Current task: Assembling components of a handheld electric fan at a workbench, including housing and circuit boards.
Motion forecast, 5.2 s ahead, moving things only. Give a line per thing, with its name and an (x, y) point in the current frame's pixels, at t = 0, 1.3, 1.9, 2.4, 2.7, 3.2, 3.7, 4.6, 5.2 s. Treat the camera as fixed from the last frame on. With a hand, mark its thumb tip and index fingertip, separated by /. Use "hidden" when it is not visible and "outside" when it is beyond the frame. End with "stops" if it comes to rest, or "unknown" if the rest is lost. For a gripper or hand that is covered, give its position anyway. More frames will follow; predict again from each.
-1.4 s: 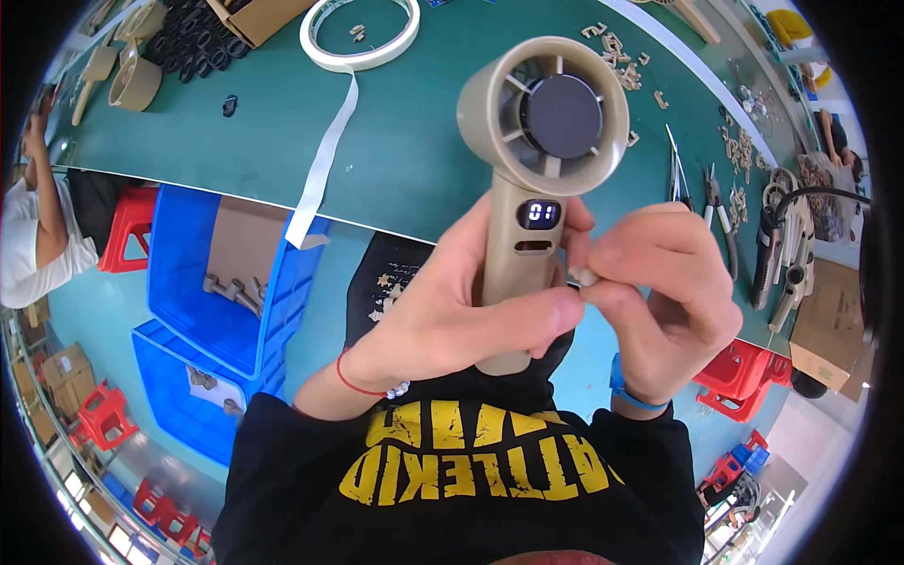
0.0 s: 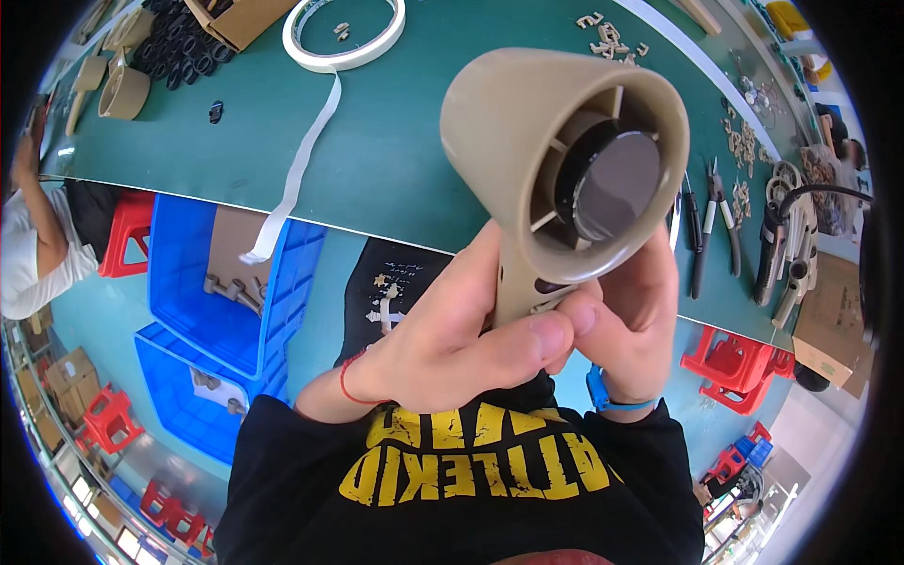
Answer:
beige handheld fan body: (554, 212) (533, 196) (534, 189) (520, 177) (529, 190) (498, 214) (485, 256) (461, 235) (462, 276)
beige fan handle cover: (534, 304) (515, 305) (519, 300) (500, 291) (522, 294) (534, 327) (521, 363) (511, 328) (533, 318)
left hand: (565, 331)/(588, 244) (531, 296)/(577, 226) (543, 283)/(573, 214) (527, 272)/(562, 207) (539, 307)/(576, 212) (487, 302)/(499, 204) (486, 376)/(480, 86) (485, 326)/(444, 99) (485, 365)/(484, 171)
right hand: (553, 334)/(586, 180) (551, 309)/(559, 171) (547, 313)/(555, 173) (533, 306)/(544, 172) (537, 301)/(550, 178) (528, 327)/(507, 283) (507, 338)/(446, 297) (487, 334)/(461, 270) (482, 367)/(496, 285)

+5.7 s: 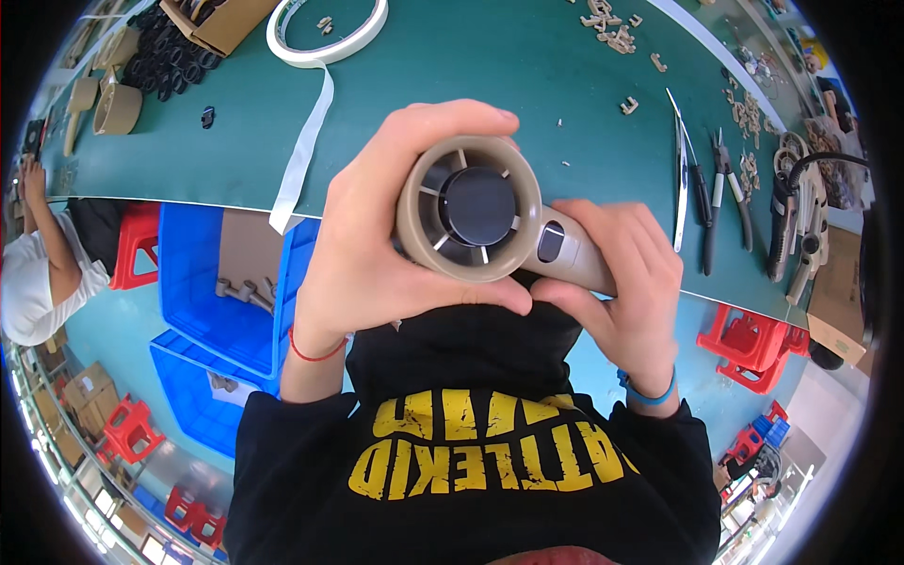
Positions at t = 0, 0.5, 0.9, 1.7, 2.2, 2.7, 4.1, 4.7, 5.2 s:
beige handheld fan body: (501, 226) (447, 159) (447, 159) (447, 159) (447, 159) (457, 135) (448, 138) stops
beige fan handle cover: (576, 257) (618, 267) (562, 318) (578, 298) (648, 193) stops
small beige plastic button: hidden hidden hidden hidden (538, 278) (369, 240) (465, 282) (491, 292) (479, 295)
left hand: (516, 310)/(488, 111) (448, 246)/(357, 113) (472, 291)/(588, 234) (527, 267)/(579, 243) (529, 287)/(552, 237) (365, 250)/(375, 202) (462, 294)/(477, 260) (487, 308)/(492, 279) (486, 308)/(489, 282)
right hand: (529, 296)/(567, 213) (666, 231)/(579, 219) (552, 317)/(530, 292) (576, 283)/(536, 243) (632, 197)/(651, 146) (528, 209)/(520, 138) (729, 187)/(736, 173) (710, 196)/(716, 173) (705, 193)/(717, 173)

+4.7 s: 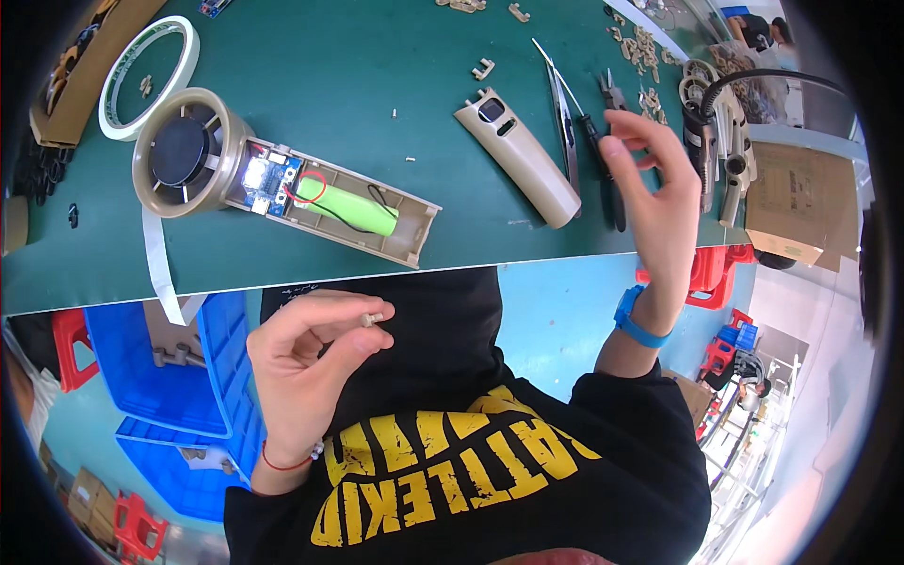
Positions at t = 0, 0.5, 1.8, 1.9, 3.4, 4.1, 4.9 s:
small beige plastic button: (373, 318) (364, 322) hidden hidden (396, 317) (420, 351) (424, 352)
grey-handled cutting pliers: (617, 113) (617, 113) (617, 113) (617, 113) (506, 303) (503, 320) (512, 316)
left hand: (374, 335)/(370, 304) (375, 334)/(371, 306) (425, 309)/(427, 278) (423, 309)/(427, 277) (392, 351)/(399, 313) (408, 383)/(416, 360) (410, 392)/(415, 366)
right hand: (611, 144)/(614, 117) (605, 142)/(615, 117) (618, 157)/(643, 129) (618, 157)/(643, 129) (480, 317)/(470, 262) (492, 324)/(463, 273) (497, 331)/(464, 275)

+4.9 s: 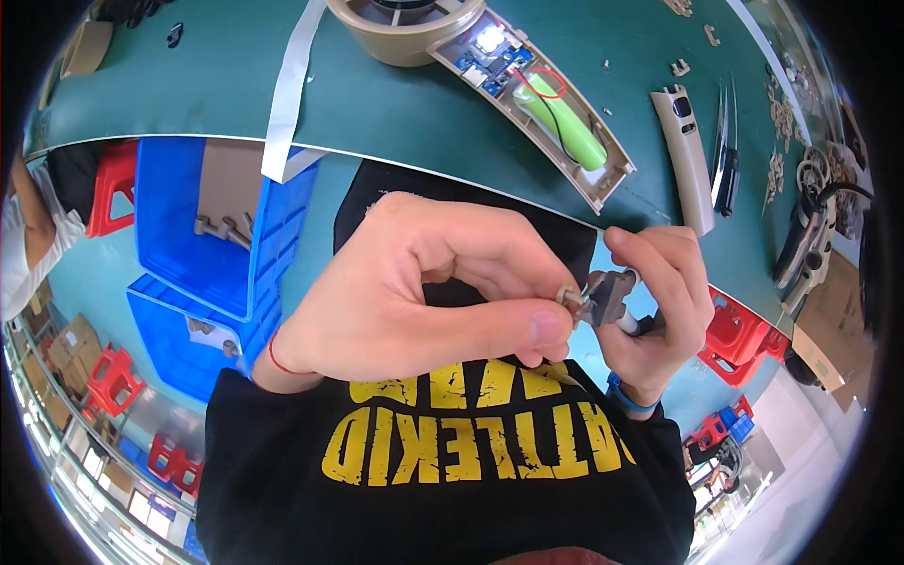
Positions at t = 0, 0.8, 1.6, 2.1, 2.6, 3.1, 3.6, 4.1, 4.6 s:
small beige plastic button: (572, 299) hidden (561, 315) (553, 307) (550, 302) (538, 297) (528, 294) (525, 294) (521, 291)
grey-handled cutting pliers: (613, 299) (675, 306) (608, 322) (600, 319) (599, 317) (592, 312) (587, 312) (585, 311) (579, 306)
left hand: (542, 336)/(555, 311) (580, 311)/(600, 290) (538, 350)/(547, 318) (534, 341)/(546, 319) (523, 337)/(550, 318) (513, 329)/(537, 309) (503, 325)/(530, 305) (502, 319)/(527, 306) (499, 315)/(527, 305)
right hand: (597, 308)/(605, 241) (607, 308)/(633, 254) (604, 321)/(620, 252) (608, 309)/(628, 246) (611, 312)/(631, 242) (614, 313)/(626, 241) (625, 321)/(625, 244) (628, 315)/(624, 247) (621, 309)/(617, 252)

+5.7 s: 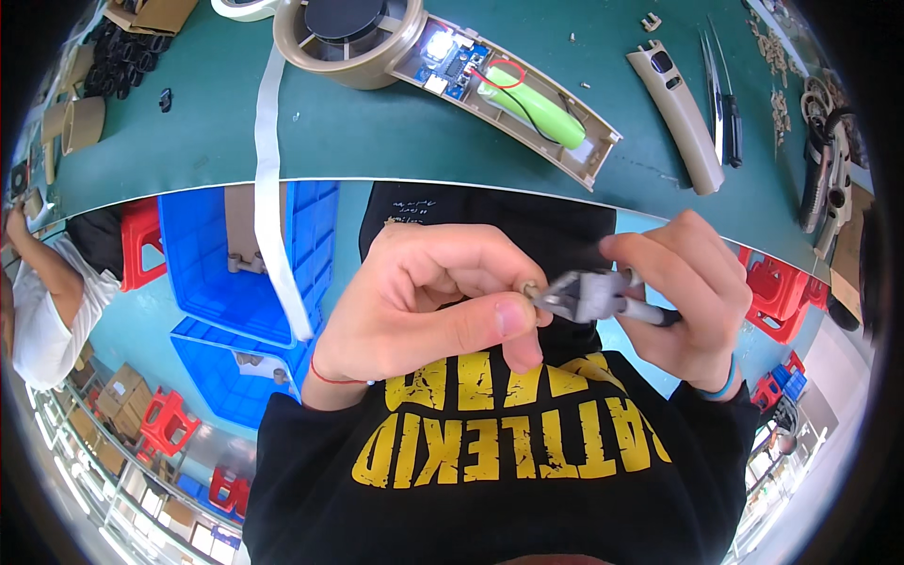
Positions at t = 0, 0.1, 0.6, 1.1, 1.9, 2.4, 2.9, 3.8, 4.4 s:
small beige plastic button: (530, 290) (535, 282) (578, 288) (578, 300) (586, 306) (583, 309) (583, 309) (589, 320) (582, 318)
grey-handled cutting pliers: (600, 295) (661, 297) (676, 300) (683, 322) (640, 309) (640, 310) (642, 310) (642, 314) (626, 320)
left hand: (515, 308)/(535, 307) (519, 305)/(541, 307) (564, 312)/(579, 287) (548, 315)/(572, 280) (564, 350)/(570, 312) (565, 353)/(568, 319) (566, 350)/(566, 325) (566, 371)/(575, 326) (571, 359)/(568, 330)
right hand: (625, 294)/(620, 247) (650, 293)/(652, 244) (692, 325)/(690, 308) (632, 323)/(650, 275) (658, 295)/(654, 237) (661, 307)/(650, 238) (661, 306)/(648, 242) (655, 301)/(636, 255) (639, 317)/(635, 283)

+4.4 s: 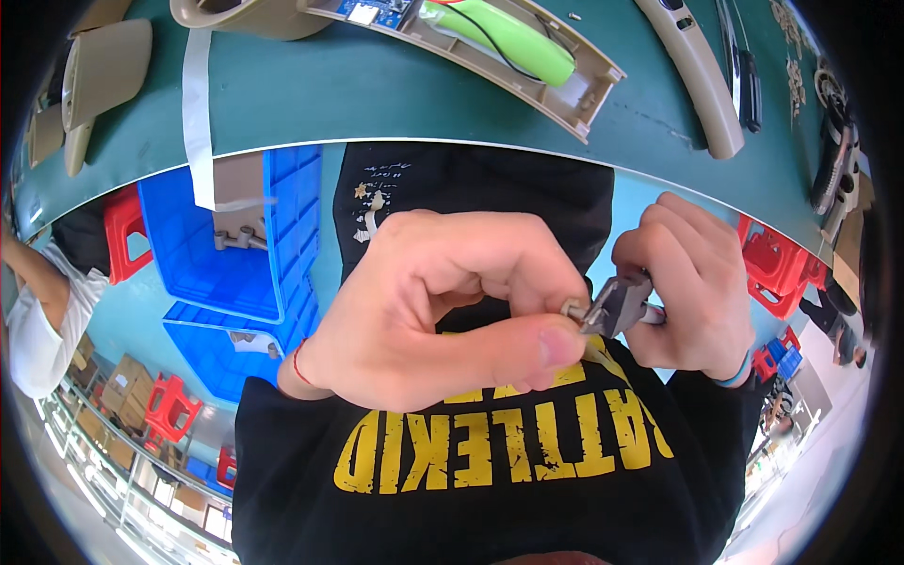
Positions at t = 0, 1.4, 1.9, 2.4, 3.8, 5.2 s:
beige handheld fan body: (379, 14) (379, 14) (379, 14) (379, 14) (379, 14) (356, 26)
grey-handled cutting pliers: (626, 302) (632, 299) (626, 302) (622, 301) (620, 265) (813, 71)
left hand: (558, 361)/(556, 324) (531, 331)/(565, 274) (538, 341)/(563, 283) (543, 341)/(551, 291) (542, 260)/(562, 236) (324, 90)/outside
right hand: (640, 298)/(637, 262) (635, 285)/(634, 254) (638, 299)/(638, 264) (634, 295)/(638, 265) (587, 275)/(614, 249) (531, 134)/(521, 30)

